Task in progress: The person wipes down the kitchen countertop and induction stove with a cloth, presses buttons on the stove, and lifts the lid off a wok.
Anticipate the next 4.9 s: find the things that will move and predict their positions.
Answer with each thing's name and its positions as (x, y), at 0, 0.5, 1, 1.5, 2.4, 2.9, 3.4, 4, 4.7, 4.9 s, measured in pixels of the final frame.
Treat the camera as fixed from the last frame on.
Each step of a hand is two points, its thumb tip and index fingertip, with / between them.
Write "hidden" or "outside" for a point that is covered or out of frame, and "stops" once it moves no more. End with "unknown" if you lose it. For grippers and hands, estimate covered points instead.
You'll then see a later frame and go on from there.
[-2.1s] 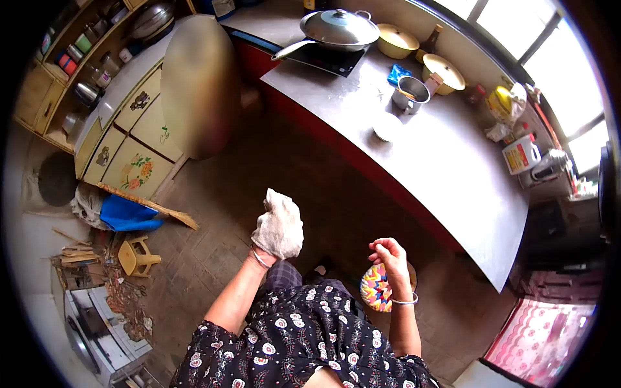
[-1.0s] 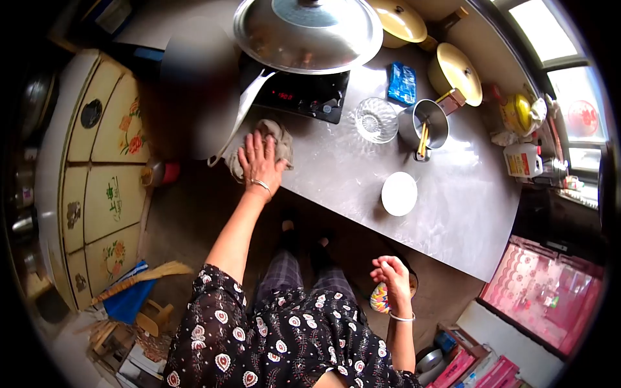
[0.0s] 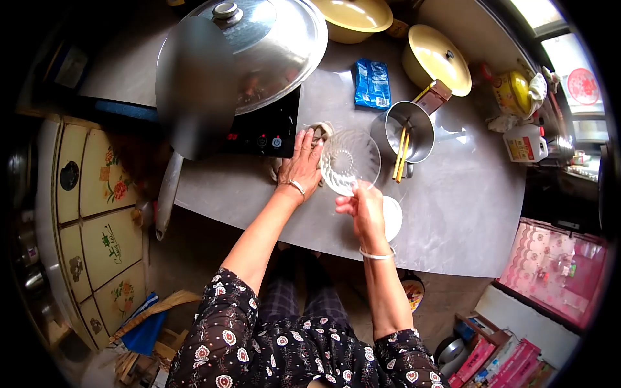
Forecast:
grey-beige cloth: (309, 145) (330, 124) (334, 93) (339, 130) (320, 225) (324, 228) (338, 208) (358, 217) (343, 135) (345, 119)
clear glass bowl: (349, 161) (367, 236) (384, 254) (388, 259) (426, 244) (438, 222) stops
small white bowl: (390, 217) (390, 217) (390, 217) (390, 217) (390, 217) (390, 217) (396, 221) (408, 235) (408, 229) (407, 228)
blue plastic packet: (372, 84) (372, 84) (381, 81) (388, 82) stops
left hand: (324, 171)/(319, 142) (356, 139)/(355, 115) (352, 102)/(344, 80) (364, 145)/(365, 123) (339, 242)/(342, 220) (344, 247)/(351, 224) (347, 227)/(355, 201) (371, 238)/(382, 214) (365, 149)/(366, 127) (366, 131)/(369, 109)
right hand: (357, 187)/(349, 184) (379, 255)/(374, 247) (393, 272)/(389, 264) (400, 277)/(394, 268) (424, 262)/(421, 256) (416, 242)/(408, 239) (402, 235)/(397, 231) (413, 247)/(408, 244) (423, 251)/(413, 246) (421, 247)/(413, 246)

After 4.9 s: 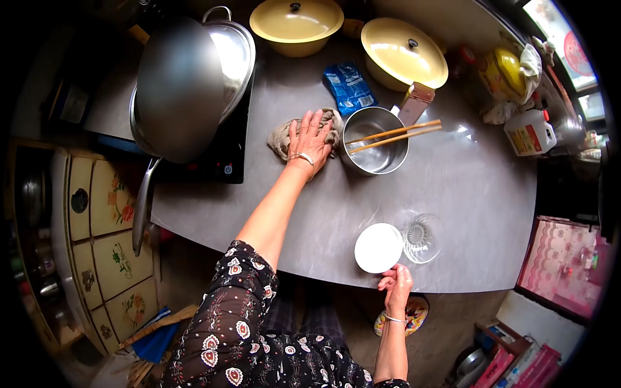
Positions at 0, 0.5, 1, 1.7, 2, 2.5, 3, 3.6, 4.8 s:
grey-beige cloth: (304, 136) (283, 111) (270, 172) (243, 217) (241, 217) (230, 210) (232, 154) (200, 170) (176, 179)
left hand: (327, 145)/(329, 121) (301, 115)/(285, 97) (293, 177)/(277, 156) (262, 229)/(253, 205) (259, 230)/(251, 207) (195, 224)/(188, 210) (176, 206)/(165, 197) stops
right hand: (402, 267)/(393, 266) (401, 264)/(393, 267) (401, 264)/(393, 267) (400, 265)/(395, 265) (347, 282)/(346, 282) (234, 235)/(224, 216) (234, 167)/(237, 155) (210, 185)/(200, 181) (164, 180)/(155, 165)

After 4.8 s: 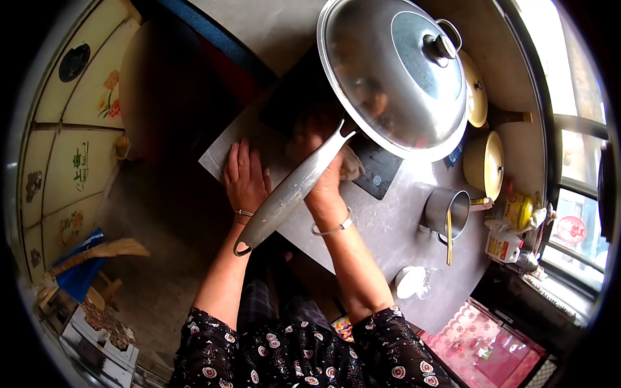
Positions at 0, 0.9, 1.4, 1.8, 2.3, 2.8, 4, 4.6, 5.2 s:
grey-beige cloth: (332, 157) (386, 218) (380, 229) (364, 228) (351, 236) (277, 243) (275, 120) (372, 176) (379, 165)
left hand: (266, 170)/(254, 147) (266, 170)/(256, 149) (266, 169)/(258, 150) (267, 168)/(258, 150) (265, 171)/(257, 152) (254, 241)/(262, 223) (303, 140)/(323, 123) (377, 202)/(388, 190) (373, 183)/(384, 163)
right hand: (295, 138)/(303, 112) (403, 232)/(404, 219) (390, 227)/(401, 212) (378, 225)/(384, 207) (376, 242)/(374, 225) (353, 269)/(352, 257) (348, 257)/(345, 252) (360, 266)/(358, 261) (367, 271)/(366, 266)

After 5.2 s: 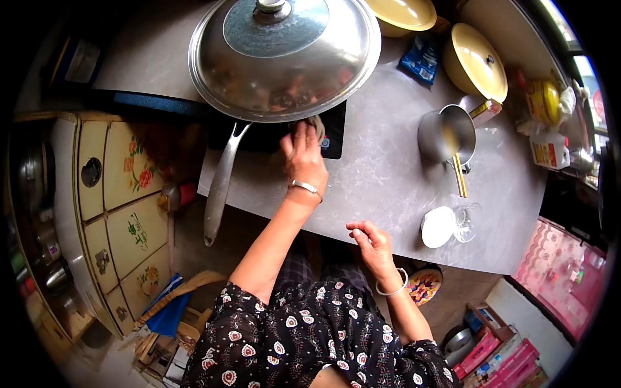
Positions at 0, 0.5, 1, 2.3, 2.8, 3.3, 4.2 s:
grey-beige cloth: (310, 130) (350, 166) hidden hidden hidden hidden (316, 150)
left hand: (314, 148)/(312, 126) (341, 179)/(352, 160) (318, 171)/(326, 142) (303, 165)/(310, 139) (314, 168)/(324, 140) (308, 167)/(313, 139) (349, 153)/(356, 132)

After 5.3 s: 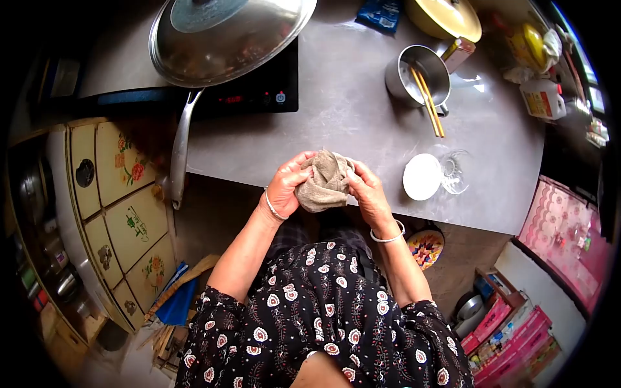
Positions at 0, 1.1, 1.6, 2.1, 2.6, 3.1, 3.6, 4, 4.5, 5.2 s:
grey-beige cloth: (324, 180) (480, 175) (500, 143) (505, 139) (487, 114) (452, 95) (462, 66) (497, 119) (494, 141) (489, 201)
left hand: (313, 169)/(322, 154) (302, 184)/(292, 164) (311, 191)/(303, 150) (311, 191)/(301, 149) (312, 192)/(302, 150) (314, 190)/(303, 149) (314, 193)/(303, 149) (310, 194)/(299, 151) stops
right hand: (348, 170)/(340, 162) (481, 181)/(487, 170) (506, 148)/(508, 140) (519, 141)/(518, 133) (509, 106)/(506, 98) (451, 107)/(451, 90) (459, 63)/(468, 51) (494, 118)/(506, 118) (475, 142)/(487, 131) (478, 200)/(491, 197)

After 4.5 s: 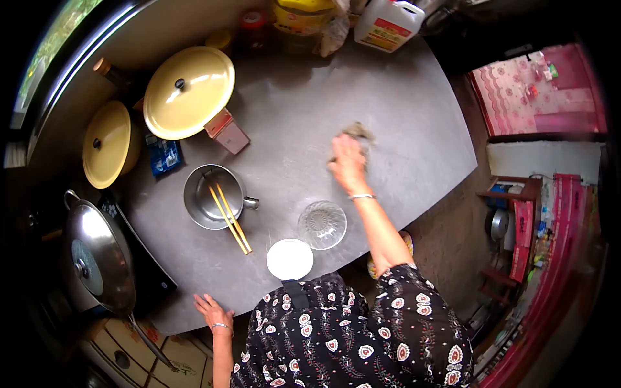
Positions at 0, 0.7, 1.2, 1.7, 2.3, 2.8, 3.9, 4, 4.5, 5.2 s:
grey-beige cloth: (353, 142) (403, 189) (373, 224) (378, 219) (379, 208) (339, 170) (277, 221) (275, 231) (237, 275) (241, 285)
right hand: (332, 165)/(336, 140) (389, 199)/(401, 184) (360, 237)/(372, 221) (369, 234)/(380, 219) (364, 223)/(370, 205) (320, 175)/(316, 159) (262, 239)/(253, 228) (254, 249)/(245, 239) (237, 295)/(220, 294) (237, 301)/(223, 295)

